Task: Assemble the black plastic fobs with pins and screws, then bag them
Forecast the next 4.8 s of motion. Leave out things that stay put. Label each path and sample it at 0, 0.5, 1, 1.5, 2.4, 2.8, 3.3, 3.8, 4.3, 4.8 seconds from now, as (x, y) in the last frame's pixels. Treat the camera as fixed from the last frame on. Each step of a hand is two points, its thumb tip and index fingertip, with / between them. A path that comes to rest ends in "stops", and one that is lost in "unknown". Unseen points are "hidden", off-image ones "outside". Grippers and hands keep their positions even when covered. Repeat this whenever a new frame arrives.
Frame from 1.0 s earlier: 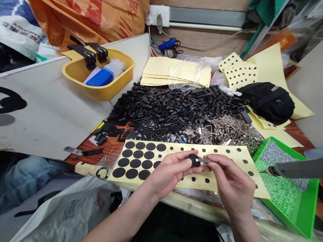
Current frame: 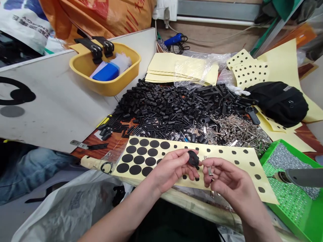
round black plastic cap: (193, 159) (195, 160) (195, 159) (196, 161) (194, 163) (193, 161) (197, 162) (198, 163) (200, 162) (201, 162)
flat metal pin: (210, 171) (205, 157) (200, 162) (203, 164) (201, 167) (199, 165) (200, 165) hidden hidden hidden
left hand: (193, 154)/(199, 154) (193, 154)/(202, 156) (196, 154)/(202, 155) (199, 158)/(201, 157) (198, 159)/(199, 159) (197, 159)/(197, 157) (201, 161)/(199, 158) (202, 162)/(202, 158) (204, 162)/(203, 158) (206, 162)/(205, 158)
right hand: (207, 177)/(203, 167) (216, 167)/(209, 158) (209, 169)/(202, 160) (209, 168)/(208, 167) (204, 169)/(204, 169) (202, 169)/(203, 166) (201, 169)/(202, 165) (206, 167)/(203, 167) stops

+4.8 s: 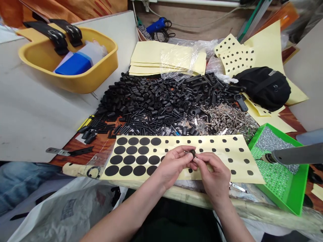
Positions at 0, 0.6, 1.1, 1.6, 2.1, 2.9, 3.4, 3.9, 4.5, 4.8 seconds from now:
round black plastic cap: (192, 155) (195, 155) (197, 156) (188, 153) (187, 152) (190, 156) (190, 158) (194, 163) (197, 160) (194, 160)
flat metal pin: hidden hidden hidden (194, 154) hidden hidden hidden (198, 163) hidden hidden
left hand: (196, 154)/(196, 150) (198, 156)/(198, 150) (201, 159)/(201, 152) (191, 152)/(192, 147) (191, 160)/(191, 148) (193, 160)/(193, 151) (191, 157)/(187, 161) (193, 162)/(189, 166) (199, 170)/(201, 154) (194, 165)/(202, 157)
right hand: (198, 157)/(195, 159) (200, 157)/(197, 161) (206, 158)/(201, 162) (198, 157)/(196, 152) (195, 156)/(190, 157) (199, 160)/(194, 161) (198, 158)/(194, 159) (200, 164)/(195, 164) (202, 160)/(199, 162) (201, 160)/(197, 163)

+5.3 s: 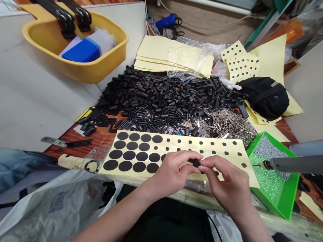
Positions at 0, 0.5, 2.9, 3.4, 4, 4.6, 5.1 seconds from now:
round black plastic cap: (196, 163) (192, 161) hidden hidden (181, 146) (193, 158) (196, 161)
short black plastic sleeve: hidden hidden hidden hidden (142, 142) (178, 165) (178, 166)

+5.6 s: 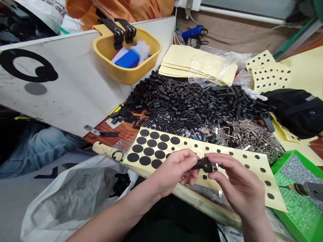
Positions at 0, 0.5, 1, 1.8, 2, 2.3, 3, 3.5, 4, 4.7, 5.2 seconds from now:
round black plastic cap: (207, 165) (206, 165) (205, 165) (202, 166) (202, 167) (203, 172) stops
flat metal pin: (214, 166) (214, 167) (212, 165) (208, 169) (209, 170) (209, 173) (209, 174) (209, 175) (208, 174) (206, 174) hidden
short black plastic sleeve: (199, 164) (197, 164) (196, 163) (194, 165) (195, 165) (195, 170) stops
left hand: (202, 157)/(199, 164) (202, 168)/(199, 164) (199, 168)/(200, 165) (200, 170)/(200, 165) (201, 170)/(199, 166) (202, 175)/(200, 170) (201, 177)/(199, 170) (201, 177)/(198, 171) (199, 178)/(197, 172) (196, 174)/(196, 169) (199, 176)/(195, 173)
right hand: (209, 172)/(210, 160) (207, 171)/(206, 158) (204, 168)/(206, 157) (201, 171)/(204, 161) (201, 175)/(205, 159) (205, 178)/(201, 166) (208, 175)/(205, 164) (202, 181)/(201, 161) (201, 176)/(200, 173) (200, 178)/(201, 163) (202, 176)/(199, 166)

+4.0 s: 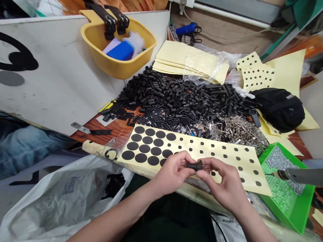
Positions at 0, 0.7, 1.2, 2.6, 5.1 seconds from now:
round black plastic cap: (199, 165) (198, 166) (199, 166) (192, 161) hidden
left hand: (196, 171)/(194, 166) (194, 168)/(193, 164) (196, 169)/(193, 167) (191, 161)/(188, 164) (213, 83)/(209, 82)
right hand: (198, 170)/(197, 167) (197, 171)/(198, 157) (199, 170)/(196, 160) (192, 167)/(194, 156) unknown

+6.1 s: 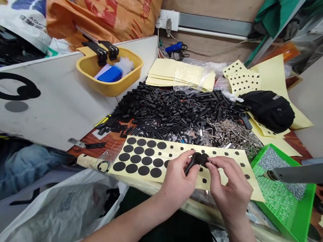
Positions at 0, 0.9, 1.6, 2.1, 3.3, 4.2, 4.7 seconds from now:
round black plastic cap: (203, 159) (202, 159) (210, 170) (213, 172) (205, 178) (207, 172) (207, 169)
long black plastic fob body: (192, 163) (193, 163) (201, 172) (203, 174) (204, 175) (199, 179) (205, 177)
left hand: (197, 167)/(196, 153) (202, 164)/(199, 154) (208, 175)/(210, 165) (209, 178)/(212, 173) (205, 183)/(204, 171) (204, 164)/(204, 164) (207, 165)/(207, 162)
right hand: (211, 164)/(208, 162) (208, 166)/(207, 164) (214, 170)/(209, 163) (216, 170)/(209, 165) (211, 186)/(211, 172) (211, 170)/(203, 165) (211, 175)/(210, 163)

